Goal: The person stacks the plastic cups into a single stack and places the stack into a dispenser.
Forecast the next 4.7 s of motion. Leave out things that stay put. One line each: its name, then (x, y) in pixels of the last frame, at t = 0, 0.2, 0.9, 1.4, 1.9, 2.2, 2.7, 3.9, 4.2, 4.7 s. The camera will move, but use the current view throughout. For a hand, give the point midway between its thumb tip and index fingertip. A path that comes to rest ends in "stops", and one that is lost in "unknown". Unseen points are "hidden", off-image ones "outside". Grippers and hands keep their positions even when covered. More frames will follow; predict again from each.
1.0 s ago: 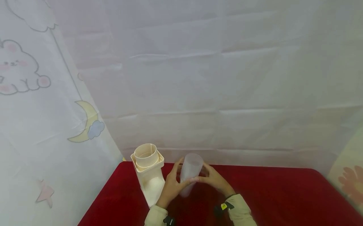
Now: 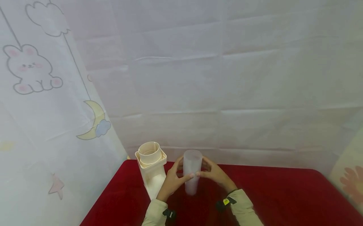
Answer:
stack of translucent plastic cups: (192, 171) (192, 171) (193, 170) (193, 169) (193, 165) (193, 163) (193, 161) (188, 148) (188, 145) (185, 140)
left hand: (192, 166) (192, 165) (193, 164) (193, 162) (192, 158) (193, 156) (192, 153) (189, 141) (188, 138) (185, 134)

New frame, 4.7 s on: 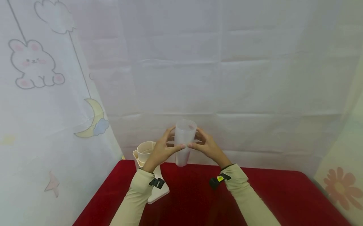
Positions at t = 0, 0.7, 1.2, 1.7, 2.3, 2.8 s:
stack of translucent plastic cups: (184, 142) (179, 135) (177, 131) (172, 129) (163, 125) hidden
left hand: (184, 136) (179, 129) (176, 126) (172, 124) (162, 120) unknown
right hand: (192, 136) (187, 129) (185, 126) (181, 124) (172, 120) unknown

